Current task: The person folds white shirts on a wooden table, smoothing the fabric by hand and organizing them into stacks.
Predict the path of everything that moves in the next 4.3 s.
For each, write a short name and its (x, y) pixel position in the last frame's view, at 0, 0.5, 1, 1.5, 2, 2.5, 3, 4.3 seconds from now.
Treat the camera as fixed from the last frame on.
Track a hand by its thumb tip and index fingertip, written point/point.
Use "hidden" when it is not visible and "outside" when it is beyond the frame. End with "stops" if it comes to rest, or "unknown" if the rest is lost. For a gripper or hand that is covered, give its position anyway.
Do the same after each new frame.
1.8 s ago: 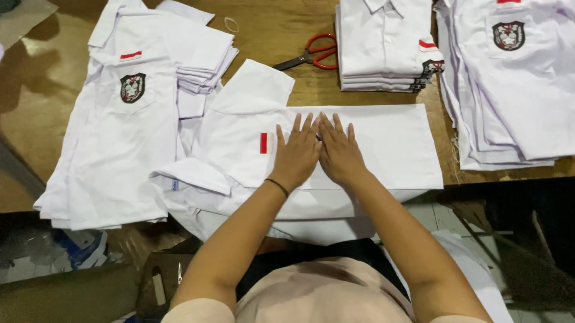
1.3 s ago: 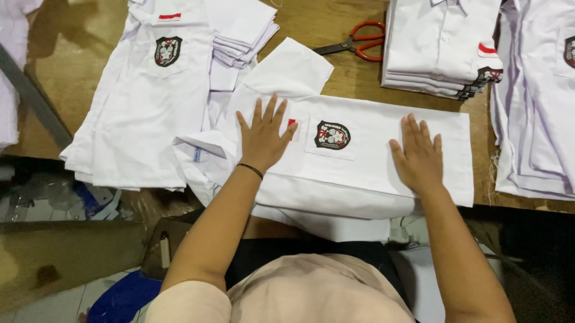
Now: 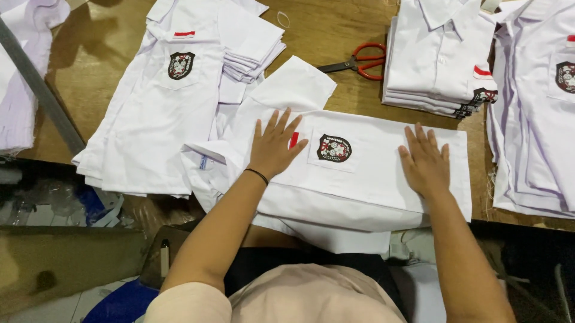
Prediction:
left hand: (307, 140)/(300, 117) (214, 137)/(219, 120) (192, 148)/(197, 145) (203, 138)/(204, 139) (202, 138)/(208, 130) (207, 145)/(213, 135) (217, 150)/(223, 145) (193, 148)/(210, 147)
right hand: (401, 147)/(407, 130) (398, 155)/(400, 143) (238, 185)/(238, 161) (272, 147)/(273, 155) (272, 142)/(286, 159) (275, 137)/(285, 132) (237, 148)/(237, 147) (263, 186)/(261, 179)

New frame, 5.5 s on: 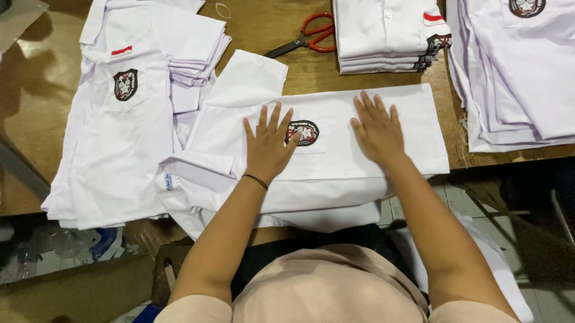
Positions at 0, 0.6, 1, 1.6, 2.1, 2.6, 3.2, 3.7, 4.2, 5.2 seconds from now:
red-handled scissors: (303, 40) (303, 40) (303, 40) (303, 40) (303, 40) (303, 40) (303, 40) (301, 38) (303, 25) (299, 20)
left hand: (300, 133)/(291, 111) (303, 125)/(292, 104) (301, 118)/(282, 95) (276, 112)/(269, 90) (283, 121)/(281, 96) (283, 119)/(283, 100) (283, 123)/(282, 102) (282, 123)/(281, 100) (281, 123)/(281, 100) (279, 125)/(285, 108)
right hand: (352, 120)/(355, 100) (340, 124)/(345, 99) (330, 130)/(333, 111) (287, 77)/(295, 72) (282, 73)/(288, 68) (266, 64)/(256, 54) (233, 91)/(221, 81) (292, 52)/(281, 42) (291, 30)/(291, 23) (237, 69)/(230, 57)

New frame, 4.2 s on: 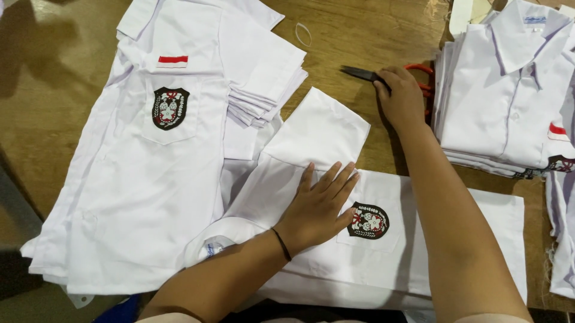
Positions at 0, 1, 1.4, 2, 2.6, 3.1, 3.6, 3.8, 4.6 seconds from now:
white short-sleeved shirt with badge: (352, 238) (352, 238) (352, 238) (352, 238) (352, 238) (359, 240) (364, 234) (379, 217) (388, 221)
left hand: (354, 210)/(357, 178) (349, 210)/(358, 188) (354, 207)/(355, 194) (351, 210)/(358, 188) (356, 214)/(362, 190) (280, 159)/(265, 121) (279, 133)/(271, 133) (275, 103)/(267, 116) (236, 242)/(254, 223)
right hand: (375, 82)/(377, 73) (310, 120)/(301, 99) (286, 171)/(265, 152) (308, 116)/(299, 91) (387, 202)/(388, 173) (525, 239)/(530, 228) (527, 211)/(532, 217) (554, 192)/(565, 201) (431, 288)/(434, 282)

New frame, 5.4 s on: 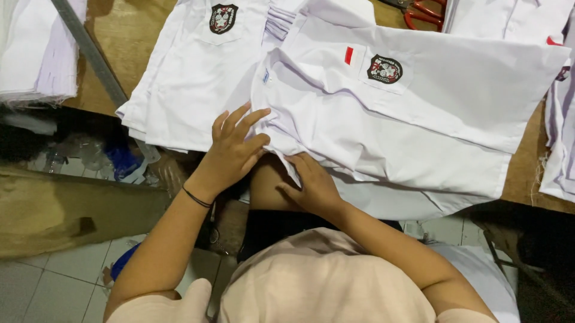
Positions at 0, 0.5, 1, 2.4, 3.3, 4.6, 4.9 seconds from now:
white short-sleeved shirt with badge: (386, 121) (382, 119) (383, 123) (383, 111) (390, 107) (383, 115) (386, 112)
left hand: (264, 148)/(264, 147) (274, 100)/(263, 94) (278, 81)/(255, 91) (279, 138)/(253, 125) (290, 105)/(291, 81) (268, 120)/(256, 86) (267, 95)/(258, 91)
right hand: (281, 185)/(284, 159) (405, 217)/(406, 206) (544, 241)/(545, 234) (396, 182)/(414, 158) (389, 146)/(385, 138) (501, 168)/(509, 173) (515, 177)/(519, 183)

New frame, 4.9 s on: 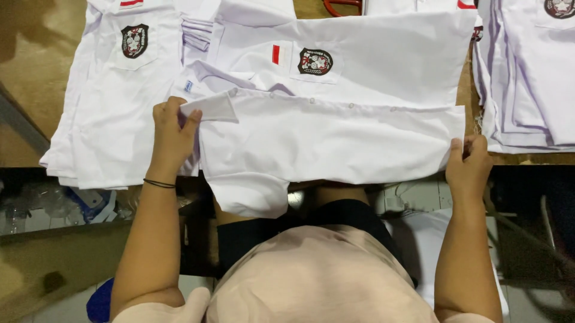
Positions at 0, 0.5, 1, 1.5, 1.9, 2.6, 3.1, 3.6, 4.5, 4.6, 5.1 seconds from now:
left hand: (197, 111)/(189, 109) (198, 108)/(197, 100) (223, 155)/(197, 138) (206, 160)/(206, 146) (211, 160)/(214, 156) (308, 142)/(301, 117) (262, 141)/(255, 115) (292, 141)/(290, 119) (221, 50)/(206, 60) (221, 50)/(207, 59) (238, 8)/(218, 17)
right hand: (458, 140)/(463, 146) (449, 139)/(457, 140) (443, 174)/(439, 170) (445, 178)/(453, 183) (461, 179)/(471, 174) (346, 139)/(356, 116) (408, 142)/(414, 120) (343, 146)/(349, 120) (438, 92)/(454, 92) (439, 91)/(454, 94) (450, 84)/(461, 95)

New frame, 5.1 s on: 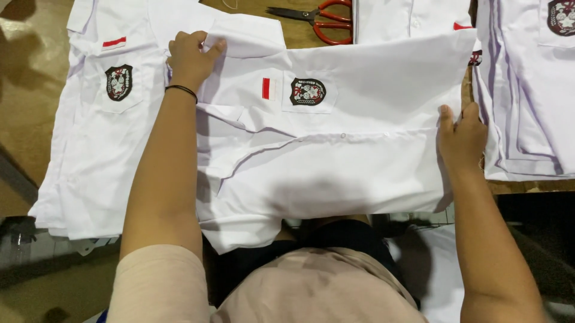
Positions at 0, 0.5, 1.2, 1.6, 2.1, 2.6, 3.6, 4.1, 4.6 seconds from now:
white short-sleeved shirt with badge: (319, 135) (312, 120) stops
left hand: (222, 38)/(201, 50) outside (296, 168)/(301, 147) (291, 173)/(278, 144) (263, 171)/(248, 141) (300, 175)/(297, 147) (303, 167)/(303, 141) (248, 166)/(233, 138) (235, 170)/(220, 151)
right hand: (446, 107)/(457, 118) (445, 76)/(459, 86) (311, 164)/(312, 145) (324, 175)/(334, 145) (423, 163)/(439, 140) (305, 193)/(308, 162) (305, 164)/(305, 140) (392, 145)/(410, 121) (407, 143)/(430, 122)

